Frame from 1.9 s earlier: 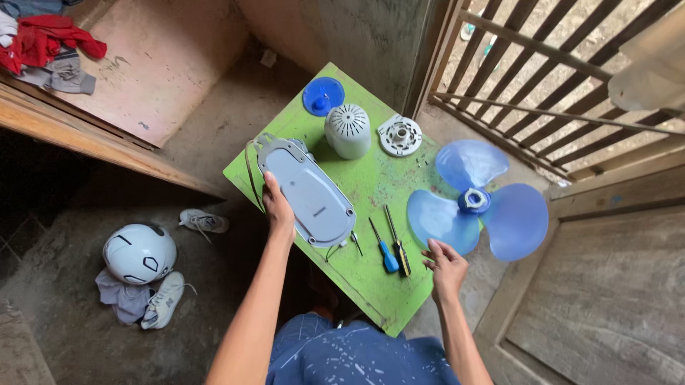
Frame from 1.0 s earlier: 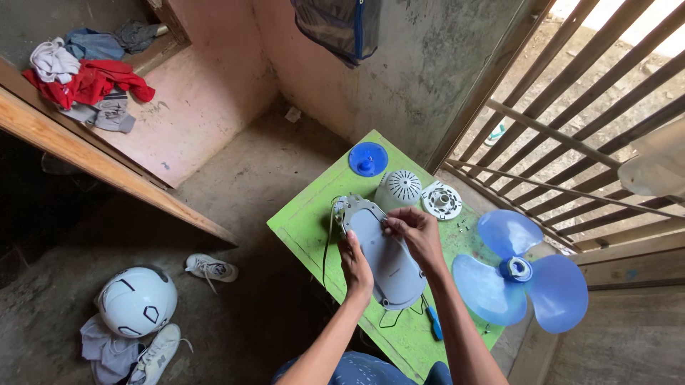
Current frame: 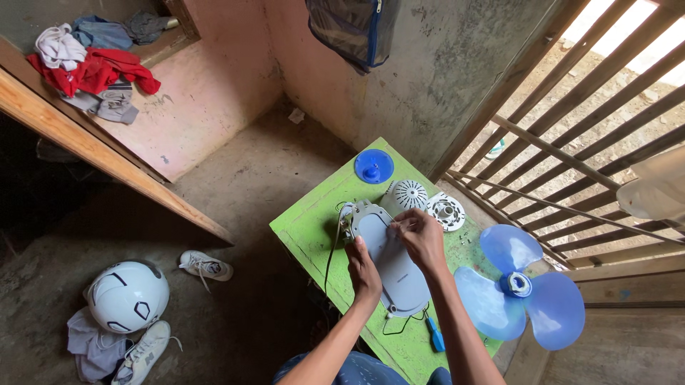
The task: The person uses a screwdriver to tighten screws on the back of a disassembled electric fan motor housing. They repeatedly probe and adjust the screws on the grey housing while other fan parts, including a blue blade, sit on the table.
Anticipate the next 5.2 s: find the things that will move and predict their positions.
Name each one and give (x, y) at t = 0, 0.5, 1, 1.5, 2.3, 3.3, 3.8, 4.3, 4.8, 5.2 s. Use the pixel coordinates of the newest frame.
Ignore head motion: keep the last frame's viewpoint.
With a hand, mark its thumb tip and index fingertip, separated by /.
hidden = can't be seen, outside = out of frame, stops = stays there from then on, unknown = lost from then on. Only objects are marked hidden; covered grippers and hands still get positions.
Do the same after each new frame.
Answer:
left hand: (358, 238)/(360, 237) (357, 241)/(359, 233) (360, 230)/(360, 231) (351, 230)/(351, 227) (355, 223)/(357, 231) (346, 234)/(354, 225) (349, 234)/(353, 226) stops

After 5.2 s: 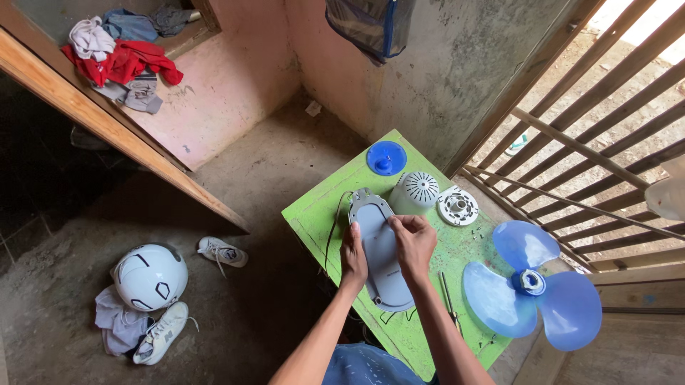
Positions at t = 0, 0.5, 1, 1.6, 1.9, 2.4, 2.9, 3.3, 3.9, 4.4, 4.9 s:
right hand: (393, 220)/(394, 220) (379, 218)/(385, 205) (375, 218)/(381, 204) (382, 221)/(386, 216) (380, 220)/(387, 211) (392, 221)/(390, 217) (388, 221)/(394, 214) (384, 216)/(387, 211) (386, 217)/(388, 210) (482, 261)/(478, 254) (480, 348)/(483, 345)

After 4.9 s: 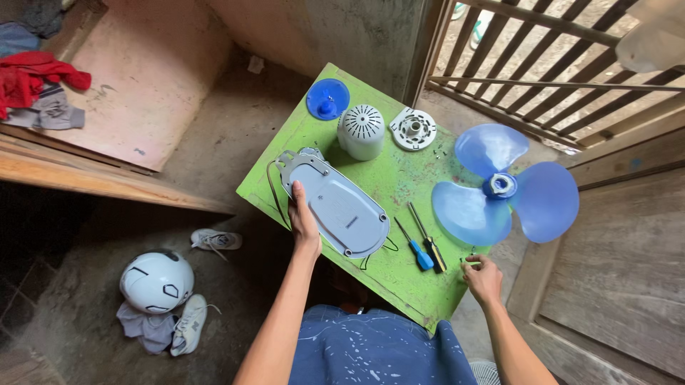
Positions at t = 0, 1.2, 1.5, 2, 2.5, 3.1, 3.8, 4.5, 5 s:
left hand: (294, 184)/(304, 177) (314, 190)/(316, 181) (304, 189)/(312, 174) (311, 188)/(312, 178) (307, 186)/(313, 182) (309, 187)/(308, 174) (310, 185)/(311, 175) (302, 193)/(311, 191) (303, 191)/(307, 194)
right hand: (464, 265)/(467, 261) (302, 180)/(297, 177) (298, 181)/(303, 177) (294, 182)/(299, 175) (283, 193)/(274, 184) (282, 189)/(283, 181) (278, 187)/(291, 182) (475, 271)/(483, 265) (469, 259)/(477, 258)

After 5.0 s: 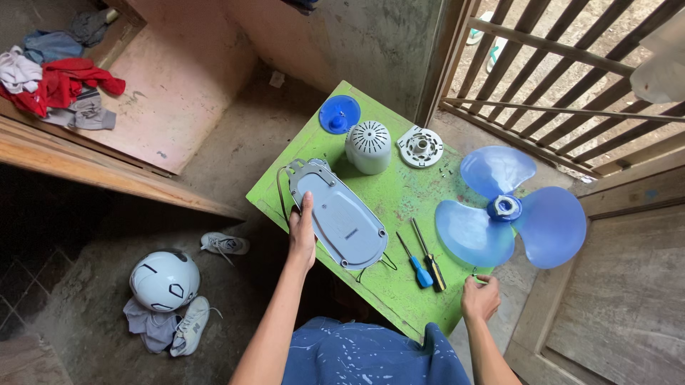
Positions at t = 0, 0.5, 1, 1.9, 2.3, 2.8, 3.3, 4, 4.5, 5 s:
black and yellow screwdriver: (428, 256) (428, 256) (430, 255) (349, 215) (350, 215) (355, 215) (331, 192) (339, 181) (316, 173) (305, 169)
left hand: (307, 196)/(312, 200) (309, 196)/(313, 202) (310, 197)/(311, 199) (309, 196)/(308, 190) (309, 196)/(309, 189) (310, 196)/(307, 191) (310, 194)/(312, 190) (317, 193)/(317, 189) stops
right hand: (471, 277)/(480, 277) (471, 275)/(486, 278) (429, 266)/(440, 263) (365, 227)/(376, 224) (366, 226)/(376, 223) (375, 219)/(379, 223) (355, 203)/(367, 188) (370, 164)/(384, 169) (340, 168)/(357, 171) (345, 167)/(359, 138)

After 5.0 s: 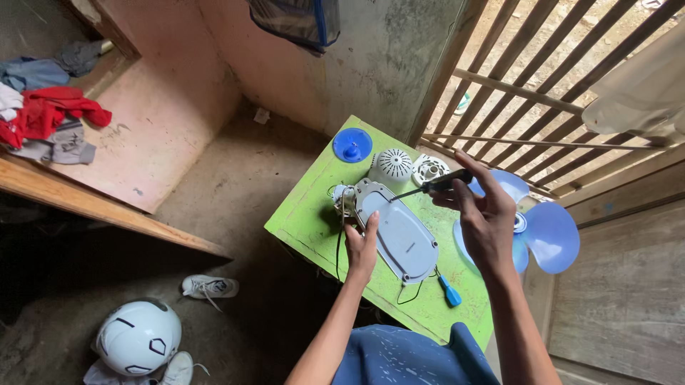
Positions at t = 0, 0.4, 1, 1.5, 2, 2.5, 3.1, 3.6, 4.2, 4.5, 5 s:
black and yellow screwdriver: (428, 187) (437, 193) (431, 196) (431, 190) (433, 195) (427, 193) (421, 198) (430, 200) (438, 198) (429, 200) (434, 202)
left hand: (376, 215)/(360, 213) (375, 216)/(353, 208) (369, 212)/(352, 210) (373, 215)/(357, 208) (372, 214)/(355, 211) (376, 216)/(347, 214) (376, 212)/(346, 215) (379, 214)/(359, 207) (381, 211)/(348, 211) (385, 213)/(366, 208) (380, 213)/(346, 214)
right hand: (452, 186)/(459, 160) (463, 194)/(466, 172) (449, 195)/(462, 166) (443, 182)/(451, 180) (453, 183)/(465, 213) (441, 190)/(452, 199) (422, 209)/(440, 196) (430, 209)/(441, 188) (439, 210)/(455, 199) (435, 207)/(454, 210) (435, 210)/(434, 189)

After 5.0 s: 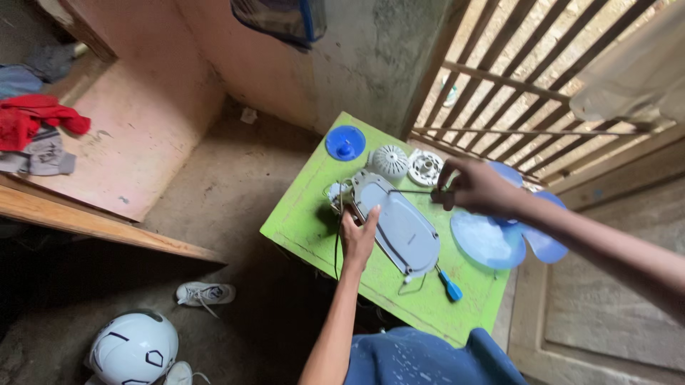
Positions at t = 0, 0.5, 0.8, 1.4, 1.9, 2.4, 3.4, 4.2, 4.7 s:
black and yellow screwdriver: (433, 194) (434, 189) (432, 185) (442, 193) (445, 194) (454, 225) (420, 237) stops
left hand: (379, 207)/(344, 209) (382, 208)/(365, 200) (377, 208)/(360, 212) (390, 213)/(375, 204) (388, 214)/(372, 201) (383, 221)/(363, 215) (375, 223)/(366, 223) stops
right hand: (436, 201)/(433, 180) (433, 196)/(434, 187) (442, 180)/(447, 183) (447, 201)/(452, 197) (448, 191)/(451, 196) (463, 234)/(464, 230) (432, 256)/(424, 234) (427, 255)/(422, 235) (426, 255)/(421, 236)

